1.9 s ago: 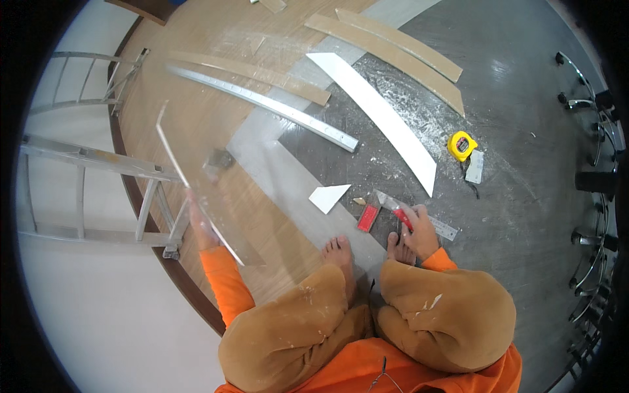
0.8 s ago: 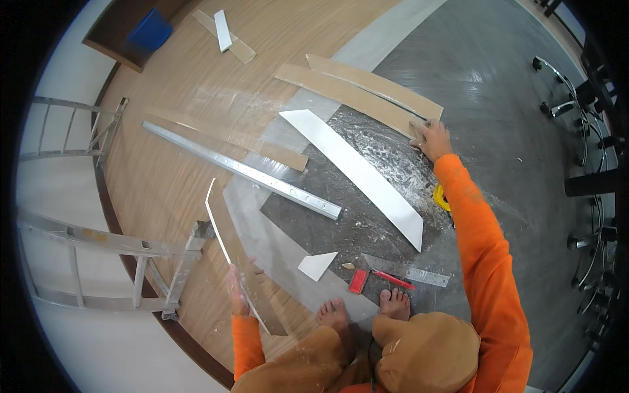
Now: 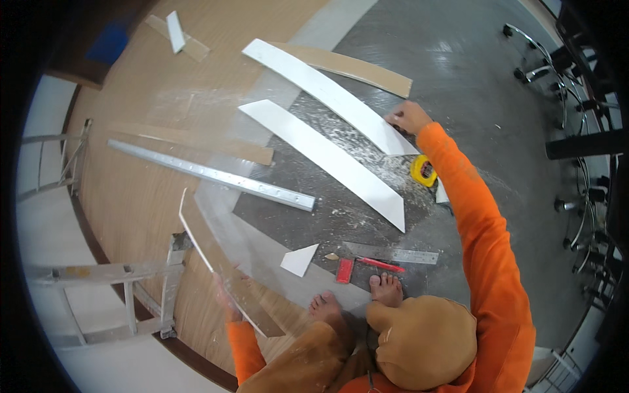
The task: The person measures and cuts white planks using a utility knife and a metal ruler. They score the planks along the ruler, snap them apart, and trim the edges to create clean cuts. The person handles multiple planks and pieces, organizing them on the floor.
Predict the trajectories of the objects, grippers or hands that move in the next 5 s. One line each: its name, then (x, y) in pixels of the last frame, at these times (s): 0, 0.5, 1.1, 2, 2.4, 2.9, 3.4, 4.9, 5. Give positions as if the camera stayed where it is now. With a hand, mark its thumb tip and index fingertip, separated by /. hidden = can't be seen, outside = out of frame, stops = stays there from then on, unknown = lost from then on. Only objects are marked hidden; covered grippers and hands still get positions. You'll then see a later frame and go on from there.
white mitred plank with brown back: (221, 270) (220, 268) (224, 267) (247, 238) (252, 236) (247, 248) stops
white angle-cut plank with brown back: (349, 67) (347, 60) (351, 55) (383, 98) (299, 188) (239, 257) (261, 255) (278, 243) (279, 244)
left hand: (212, 274)/(234, 264) (207, 270)/(222, 257) (201, 257)/(217, 245) (233, 234)/(236, 226) (237, 234)/(235, 231) (260, 254)/(278, 223) (250, 239)/(238, 216) (293, 246)/(308, 231) (294, 250)/(309, 231)
right hand: (387, 118)/(389, 115) (369, 79)/(368, 63) (378, 76)/(374, 57) (413, 110)/(373, 123) (362, 228)/(349, 220) (326, 244)/(329, 247) (341, 223)/(351, 241) (345, 239)/(335, 255) (344, 242)/(335, 256)

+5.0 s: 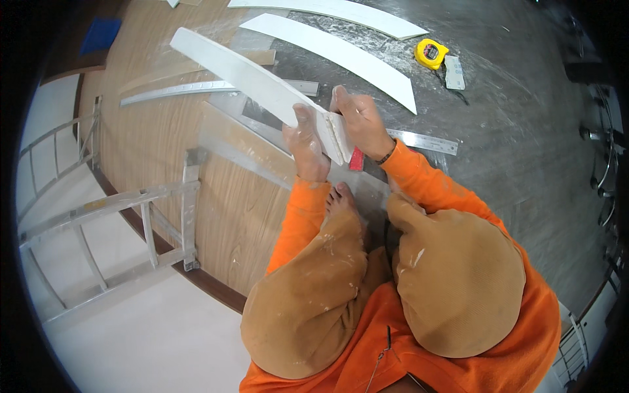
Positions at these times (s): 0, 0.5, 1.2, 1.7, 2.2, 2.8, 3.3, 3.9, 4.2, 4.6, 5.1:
white angle-cut plank with brown back: (260, 84) (319, 74) (322, 52) (317, 65) (316, 66) (325, 71) (326, 73) (332, 71) (327, 68) (327, 68) (316, 55)
red utility knife: (397, 145) (397, 145) (397, 145) (386, 141) (315, 129) (319, 131) (317, 135) (327, 138) (336, 164) (390, 116) (406, 106)
small triangular plank offcut: (339, 138) (357, 138) (301, 138) (292, 136) (292, 136) (300, 137) (301, 133) (304, 124) (274, 103) (267, 120) (268, 123)
left hand: (285, 107)/(305, 100) (313, 96)/(360, 96) (292, 143)/(297, 137) (308, 141)/(300, 142) (306, 142)/(300, 141) (311, 141)/(305, 138) (310, 136)/(297, 127) (312, 129)/(299, 119) (283, 107)/(279, 113) (265, 125)/(268, 134) (323, 106)/(308, 106)
right hand: (334, 89)/(333, 118) (351, 141)/(357, 128) (298, 141)/(308, 137) (390, 149)/(389, 133) (324, 139)/(323, 123) (322, 140)/(311, 124) (312, 137)/(306, 124) (329, 144)/(316, 132) (337, 163)/(322, 156) (393, 124)/(389, 113) (408, 114)/(410, 103)

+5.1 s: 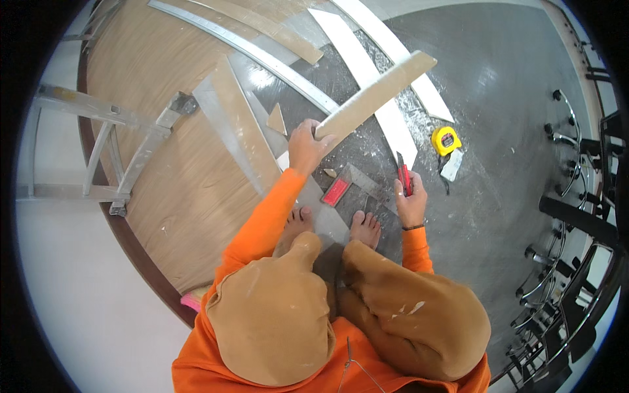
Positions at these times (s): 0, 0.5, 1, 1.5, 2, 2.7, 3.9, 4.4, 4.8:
white angle-cut plank with brown back: (374, 96) (364, 94) (127, 116) (252, 270) (288, 232) (311, 232) (310, 236) (335, 246) (312, 234)
red utility knife: (404, 177) (393, 82) (347, 120) (348, 225) (319, 246) (353, 234) (343, 211) (321, 246) (330, 238)
left hand: (332, 134)/(319, 125) (328, 101)/(319, 89) (148, 2)/outside (262, 166)/(283, 179) (266, 174)/(277, 190) (280, 192)/(281, 166) (273, 200)/(276, 170) (267, 174)/(288, 193) (265, 185)/(271, 167)
right hand: (398, 181)/(405, 174) (388, 91)/(393, 75) (309, 126)/(332, 105) (333, 238)/(334, 195) (315, 257)/(319, 228) (333, 241)/(342, 208) (326, 226)/(335, 191) (316, 258)/(316, 226) (316, 247)/(335, 229)

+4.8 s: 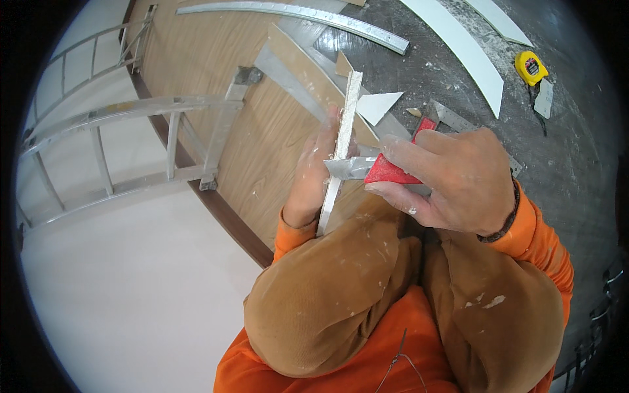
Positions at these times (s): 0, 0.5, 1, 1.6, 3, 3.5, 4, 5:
white angle-cut plank with brown back: (340, 157) (336, 159) (337, 159) (338, 154) (316, 162) (332, 166) (228, 146) (317, 109)
red utility knife: (385, 170) (393, 177) (398, 149) (399, 134) (523, 30) (428, 95) (452, 77) (487, 106)
left hand: (328, 127)/(337, 110) (334, 135)/(346, 117) (339, 141)/(349, 135) (331, 136)/(345, 135) (297, 142)/(330, 147) (311, 128)/(334, 149) (202, 78)/(238, 111) (225, 60)/(230, 80)
right hand: (382, 188)/(404, 165) (387, 192)/(398, 163) (387, 175)/(397, 138) (383, 152)/(409, 131) (483, 37)/(495, 13) (416, 121)/(427, 83) (454, 88)/(459, 68) (410, 161)/(399, 113)

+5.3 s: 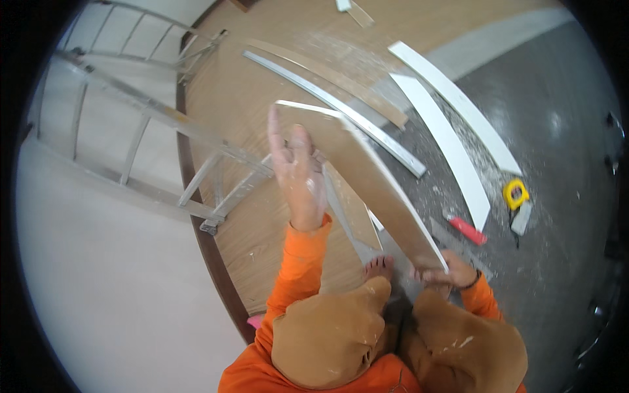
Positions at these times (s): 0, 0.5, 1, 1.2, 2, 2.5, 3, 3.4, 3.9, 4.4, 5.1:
white angle-cut plank with brown back: (364, 177) (398, 186) (421, 207) (448, 231) (450, 251) (451, 260) (455, 268) (468, 257) (493, 188) (486, 173) (429, 123)
left hand: (293, 131)/(280, 111) (310, 147)/(288, 126) (354, 177)/(348, 167) (398, 201)/(401, 190) (407, 230)/(416, 221) (406, 237)/(406, 237) (408, 262)/(401, 259) (360, 230)/(361, 225) (438, 196)/(441, 184) (453, 232)/(444, 184) (384, 173)/(362, 149)
right hand: (424, 279)/(412, 265) (442, 281)/(430, 264) (450, 269)/(444, 252) (457, 255)/(459, 226) (446, 266)/(465, 234) (451, 271)/(461, 239) (455, 269)/(445, 240) (464, 236)/(462, 215) (544, 90)/(546, 86) (515, 136)/(517, 134) (454, 173)/(465, 144)

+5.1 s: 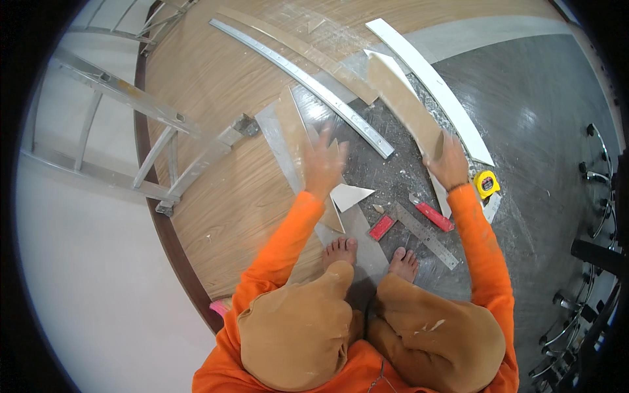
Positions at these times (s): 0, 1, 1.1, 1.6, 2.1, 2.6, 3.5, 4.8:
white mitred plank with brown back: (302, 152) (286, 163) (284, 170) (286, 163) (286, 175) (267, 170) (284, 171) (315, 193)
white angle-cut plank with brown back: (405, 103) (306, 110) (297, 116) (298, 113) (325, 159) (303, 154) (307, 163) (326, 182)
white trapezoid plank: (430, 162) (334, 173) (325, 177) (316, 172) (302, 160) stops
left hand: (352, 150)/(330, 123) (303, 181)/(285, 167) (300, 187)/(283, 172) (309, 186)/(292, 171) (304, 179)/(275, 163) (246, 168)/(276, 148) (261, 156)/(281, 139) (298, 151)/(319, 144)
right hand: (426, 157)/(442, 129) (318, 143)/(331, 127) (309, 149)/(323, 133) (310, 147)/(325, 129) (331, 179)/(331, 173) (307, 196)/(309, 164) (310, 187)/(328, 157) (305, 181)/(318, 155)

